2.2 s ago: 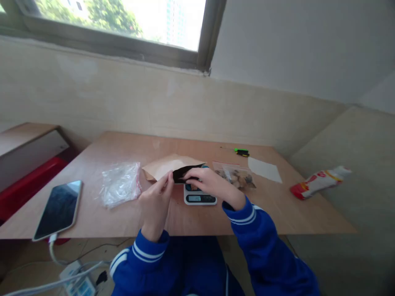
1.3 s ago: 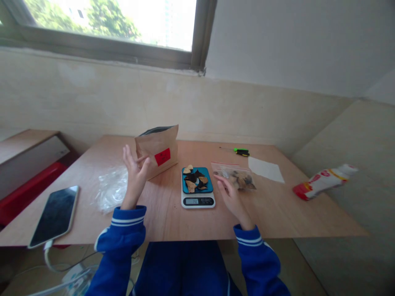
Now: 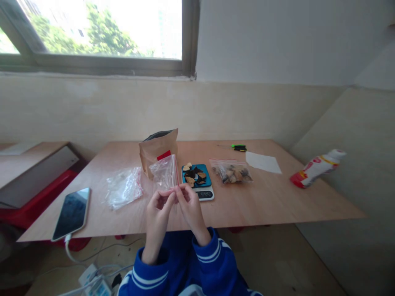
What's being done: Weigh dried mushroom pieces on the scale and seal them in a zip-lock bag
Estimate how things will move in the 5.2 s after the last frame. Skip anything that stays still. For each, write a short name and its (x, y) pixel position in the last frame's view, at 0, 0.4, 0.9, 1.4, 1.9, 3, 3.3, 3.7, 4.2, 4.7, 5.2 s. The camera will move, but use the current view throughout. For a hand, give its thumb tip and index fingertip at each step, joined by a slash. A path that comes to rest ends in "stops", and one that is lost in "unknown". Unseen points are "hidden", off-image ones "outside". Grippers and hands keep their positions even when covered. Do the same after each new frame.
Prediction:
clear zip-lock bag with red seal: (164, 174) (161, 188) (167, 175) (173, 175) (172, 175) (173, 177) (173, 177) (173, 179) (172, 181) stops
dried mushroom pieces: (195, 175) (195, 175) (195, 175) (193, 170) (190, 176) (180, 170) (176, 175) (174, 181) (173, 185) stops
left hand: (175, 193)/(173, 195) (148, 193)/(146, 200) (158, 176)/(156, 182) (168, 176)/(167, 179) (165, 177)/(165, 180) (167, 178)/(166, 183) (167, 178)/(165, 183) (165, 179)/(164, 183) (161, 180)/(160, 185) (161, 179)/(159, 182) (163, 180)/(161, 185)
right hand: (175, 187)/(173, 191) (174, 195)/(175, 202) (200, 184)/(196, 175) (197, 164)/(195, 161) (190, 174)/(187, 167) (188, 168)/(186, 164) (182, 171)/(182, 166) (191, 163)/(188, 162) (187, 168)/(187, 165) (195, 169)/(194, 161) (190, 167)/(189, 162)

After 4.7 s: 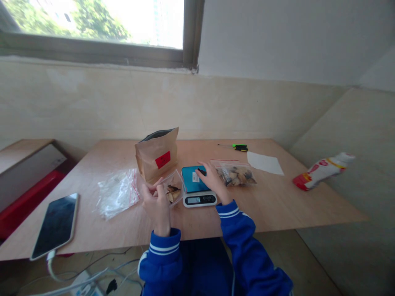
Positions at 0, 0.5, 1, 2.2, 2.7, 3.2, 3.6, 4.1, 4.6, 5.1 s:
clear zip-lock bag with red seal: (173, 189) (174, 190) (178, 193) (199, 193) (200, 194) (200, 195) (200, 195) (201, 199) stops
dried mushroom pieces: (173, 192) (176, 193) (178, 197) (199, 199) (201, 201) (200, 199) (200, 200) (202, 204) (201, 207) (199, 204)
left hand: (160, 185)/(157, 188) (162, 185)/(160, 191) (168, 181)/(161, 189) (182, 186)/(184, 183) (185, 185)/(185, 180) (175, 185)/(174, 187) (175, 184)/(177, 186) (178, 190)/(176, 192) (175, 191)/(174, 193) (175, 189)/(174, 191)
right hand: (196, 171)/(195, 163) (192, 171)/(190, 165) (192, 188)/(188, 169) (217, 184)/(211, 183) (217, 184)/(210, 183) (224, 185)/(220, 186) (226, 184)/(219, 187) (230, 187)/(223, 190) (230, 187)/(223, 188) (224, 187)/(220, 183)

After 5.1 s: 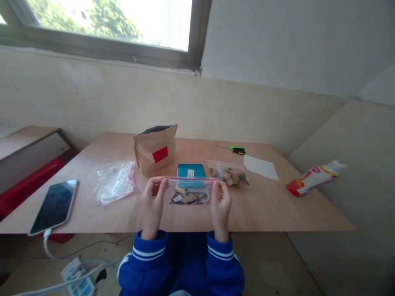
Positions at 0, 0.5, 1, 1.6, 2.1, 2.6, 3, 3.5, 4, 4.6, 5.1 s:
clear zip-lock bag with red seal: (189, 192) (189, 196) (190, 198) (190, 198) (185, 192) (184, 190) (181, 188) (181, 190) stops
dried mushroom pieces: (189, 197) (189, 199) (190, 200) (189, 200) (185, 195) (185, 193) (181, 190) (181, 193) stops
left hand: (167, 181)/(167, 183) (182, 189)/(184, 188) (189, 195)/(190, 194) (187, 191)/(187, 190) (179, 184)/(178, 182) (176, 181)/(176, 182) (168, 178)/(169, 182) (170, 180)/(171, 181) (172, 181)/(173, 180) (169, 181)/(171, 180) (168, 180)/(171, 179)
right hand: (215, 183)/(212, 180) (194, 188)/(192, 190) (199, 191)/(194, 192) (196, 189)/(196, 185) (193, 179)/(185, 185) (189, 176)/(185, 181) (188, 180)/(186, 179) (190, 182)/(185, 179) (184, 178)/(184, 179) (182, 180)/(181, 184) (192, 178)/(188, 185)

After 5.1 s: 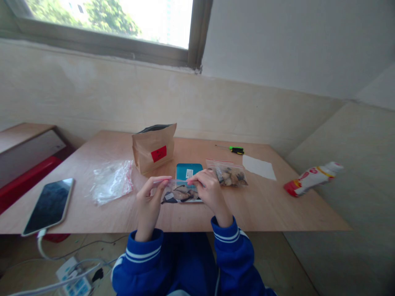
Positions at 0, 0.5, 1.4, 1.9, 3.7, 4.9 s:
brown paper pouch with red label: (154, 148) (154, 148) (154, 148) (154, 148) (154, 148) (164, 156)
clear zip-lock bag with red seal: (180, 192) (179, 191) (180, 189) (178, 188) (230, 172) (230, 172)
dried mushroom pieces: (180, 194) (179, 193) (181, 193) (180, 192) (233, 175) (233, 175)
left hand: (167, 180)/(169, 179) (166, 180)/(168, 178) (164, 179)/(167, 179) (157, 178)/(162, 182) (155, 176)/(167, 180) (158, 163)/(160, 160)
right hand: (190, 178)/(186, 185) (190, 183)/(191, 184) (198, 176)/(196, 177) (201, 177)/(199, 181) unknown

